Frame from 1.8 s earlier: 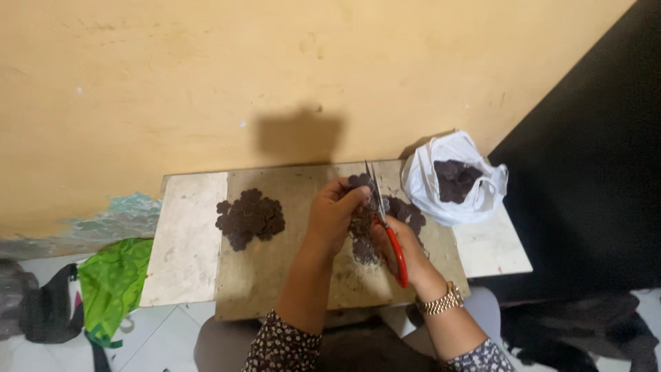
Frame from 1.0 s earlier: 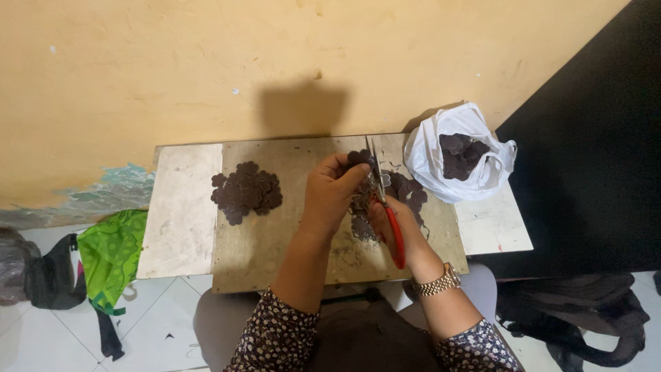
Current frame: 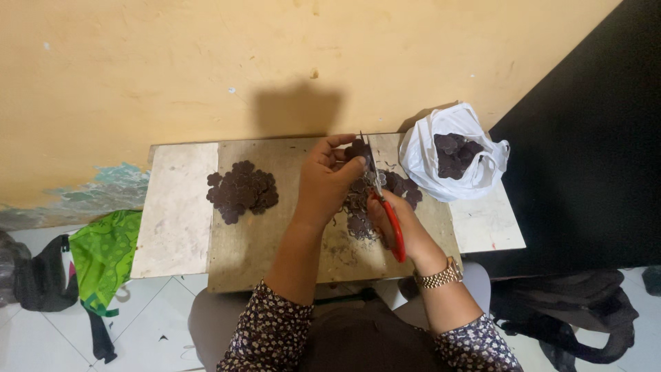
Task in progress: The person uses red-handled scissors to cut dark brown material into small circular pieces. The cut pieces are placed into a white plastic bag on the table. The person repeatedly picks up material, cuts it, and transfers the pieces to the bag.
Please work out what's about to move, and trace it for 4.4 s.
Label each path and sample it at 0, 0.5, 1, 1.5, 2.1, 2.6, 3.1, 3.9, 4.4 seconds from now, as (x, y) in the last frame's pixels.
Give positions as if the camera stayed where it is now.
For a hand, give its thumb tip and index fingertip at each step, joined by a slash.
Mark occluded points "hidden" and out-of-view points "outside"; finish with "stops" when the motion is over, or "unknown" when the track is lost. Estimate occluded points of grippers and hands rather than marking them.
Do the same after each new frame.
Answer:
red-handled scissors: (380, 196) (406, 213) (406, 266) (405, 276) (419, 273) (429, 292) (422, 288) (419, 260) (410, 266)
dark brown flower-shaped cutout: (357, 152) (385, 171) (386, 224) (389, 236) (406, 234) (416, 253) (410, 247) (410, 235) (400, 238)
left hand: (359, 161)/(352, 140) (390, 184)/(379, 161) (384, 236)/(370, 207) (389, 246)/(372, 214) (404, 244)/(386, 216) (411, 260)/(407, 255) (405, 253)/(403, 249) (411, 246)/(408, 245) (399, 245)/(398, 247)
right hand: (369, 202)/(367, 211) (395, 222)/(397, 232) (396, 275)/(398, 286) (396, 282)/(395, 291) (409, 281)/(407, 290) (429, 309)/(404, 296) (419, 303)/(397, 293) (417, 270)/(400, 271) (408, 274)/(398, 280)

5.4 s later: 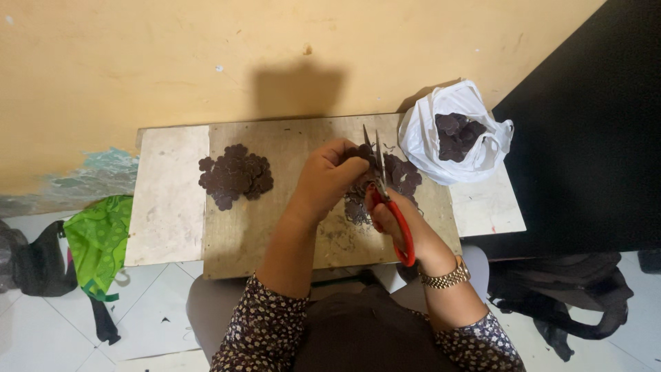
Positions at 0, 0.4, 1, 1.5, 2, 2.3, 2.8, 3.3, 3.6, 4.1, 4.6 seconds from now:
red-handled scissors: (383, 193) (370, 225) (344, 256) (331, 294) (323, 288) (319, 284) (302, 332) outside (294, 367) outside outside
dark brown flower-shaped cutout: (364, 156) (344, 175) (321, 207) (308, 238) (294, 239) (287, 237) (257, 263) (262, 308) (236, 324) (245, 335) (241, 347)
left hand: (363, 163)/(365, 161) (348, 183)/(350, 179) (323, 216)/(323, 216) (310, 248)/(311, 254) (297, 249)/(298, 256) (290, 247)/(292, 257) (258, 277)/(268, 269) (252, 327)/(268, 320) (242, 342)/(242, 332) (242, 347)/(245, 344) (235, 361)/(240, 355)
right hand: (371, 207)/(371, 213) (359, 238)/(359, 243) (331, 272)/(335, 273) (321, 315)/(311, 302) (309, 304)/(306, 297) (305, 298)/(306, 298) (286, 358)/(290, 342) outside outside outside outside

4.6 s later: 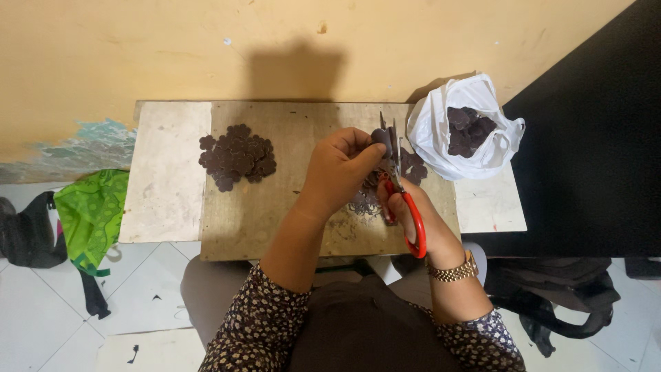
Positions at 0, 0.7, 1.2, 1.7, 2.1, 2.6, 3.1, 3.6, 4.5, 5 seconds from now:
red-handled scissors: (398, 186) (396, 190) (395, 213) (393, 230) (389, 244) (392, 238) (392, 241) (387, 252) (420, 263) (423, 269)
dark brown flower-shaped cutout: (382, 141) (380, 142) (375, 162) (373, 177) (366, 190) (371, 186) (371, 187) (319, 175) (230, 223) (230, 223)
left hand: (379, 148)/(378, 150) (380, 155)/(379, 157) (372, 176)/(368, 180) (370, 191)/(364, 198) (359, 204)/(348, 211) (361, 204)/(353, 209) (360, 203)/(354, 208) (318, 186)/(320, 183) (376, 212)/(363, 202) (379, 218)/(373, 214)
right hand: (392, 193)/(385, 206) (393, 208)/(383, 208) (396, 241)/(389, 238) (394, 257)/(385, 250) (389, 274)/(385, 267) (387, 262)/(385, 259) (388, 265)/(388, 262) (378, 268)/(381, 272) (414, 269)/(408, 279) (404, 278)/(407, 287)

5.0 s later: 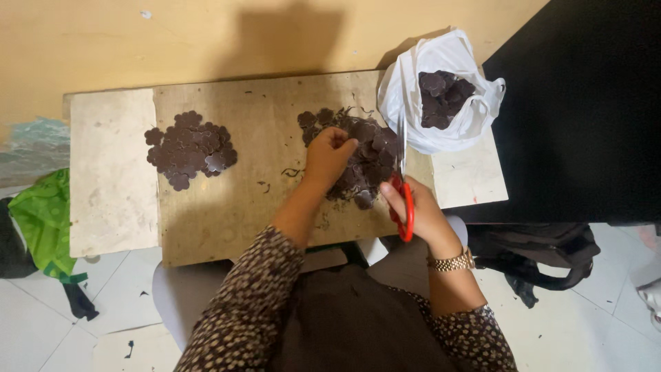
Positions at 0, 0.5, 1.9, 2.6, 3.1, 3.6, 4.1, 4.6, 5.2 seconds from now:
red-handled scissors: (402, 181) (427, 139) (453, 157) (377, 166) (362, 166) (353, 158) (351, 160) (343, 173) (341, 176)
dark brown piece with traced outline: (351, 139) (359, 146) (370, 168) (343, 100) (343, 113) (332, 103) (328, 105) (319, 117) (316, 119)
left hand: (358, 140)/(351, 137) (346, 155)/(345, 144) (351, 178)/(350, 170) (335, 114)/(328, 100) (339, 125)/(330, 121) (333, 112)/(318, 119) (326, 114)/(313, 124) (318, 125)/(307, 130) (315, 124)/(306, 125)
right hand: (384, 190)/(389, 201) (372, 155)/(392, 151) (386, 164)/(408, 163) (343, 188)/(350, 180) (342, 181)/(337, 173) (341, 171)/(325, 161) (349, 174)/(327, 168) (339, 192)/(328, 192) (336, 194)/(333, 200)

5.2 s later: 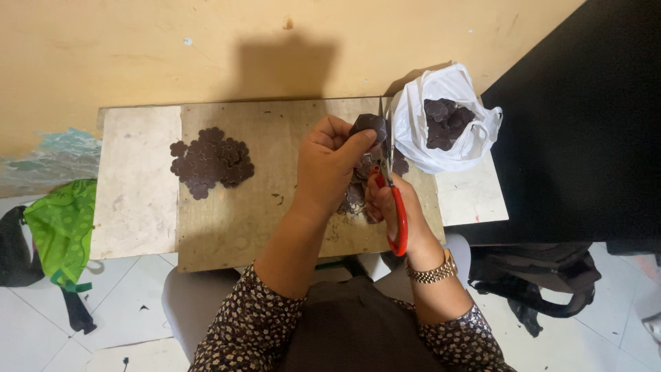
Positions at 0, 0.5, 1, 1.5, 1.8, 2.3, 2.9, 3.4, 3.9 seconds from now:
red-handled scissors: (388, 177) (387, 181) (386, 187) (385, 184) (386, 182) (385, 185) (383, 184) (380, 186) (376, 187)
dark brown piece with traced outline: (369, 129) (366, 130) (363, 133) (363, 129) (365, 129) (367, 136) (363, 136) (361, 139) (357, 142)
left hand: (368, 133)/(360, 135) (365, 135)/(357, 137) (364, 138)/(353, 139) (365, 135)/(356, 130) (366, 135)/(355, 121) (368, 145)/(353, 117) (365, 144)/(347, 119) (361, 147)/(346, 122) (359, 149)/(342, 124)
right hand: (387, 190)/(376, 199) (384, 190)/(373, 202) (379, 192)/(372, 204) (377, 186)/(372, 201) (377, 189)/(373, 202) (379, 196)/(371, 204) (374, 196)/(374, 208) (370, 198)/(370, 206) (364, 202)/(365, 207)

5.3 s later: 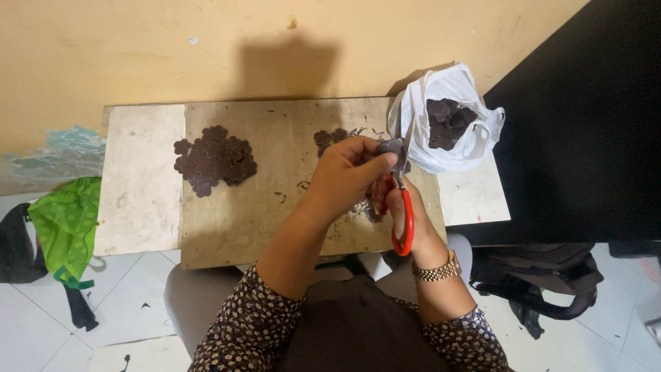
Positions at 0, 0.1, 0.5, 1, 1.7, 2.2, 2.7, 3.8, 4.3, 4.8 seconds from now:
red-handled scissors: (400, 182) (400, 181) (394, 165) (388, 161) (388, 158) (384, 161) (384, 164) (385, 169) (383, 170) (388, 167)
dark brown piece with traced outline: (389, 151) (388, 150) (379, 132) (370, 126) (374, 124) (365, 122) (362, 125) (359, 123) (364, 119) (368, 118)
left hand: (389, 158)/(388, 160) (388, 156)/(388, 157) (380, 130)/(380, 136) (371, 126)/(370, 131) (375, 123)/(375, 129) (365, 119)/(369, 122) (364, 122)/(367, 126) (367, 129)/(370, 129) (369, 129)/(365, 117) (374, 127)/(370, 115)
right hand: (398, 193)/(380, 198) (395, 189)/(379, 195) (383, 175)/(373, 182) (376, 177)/(371, 175) (381, 165)/(367, 175) (378, 166)/(369, 180) (378, 170)/(368, 181) (376, 177)/(370, 188) (371, 185)/(369, 188) (379, 183)/(375, 185)

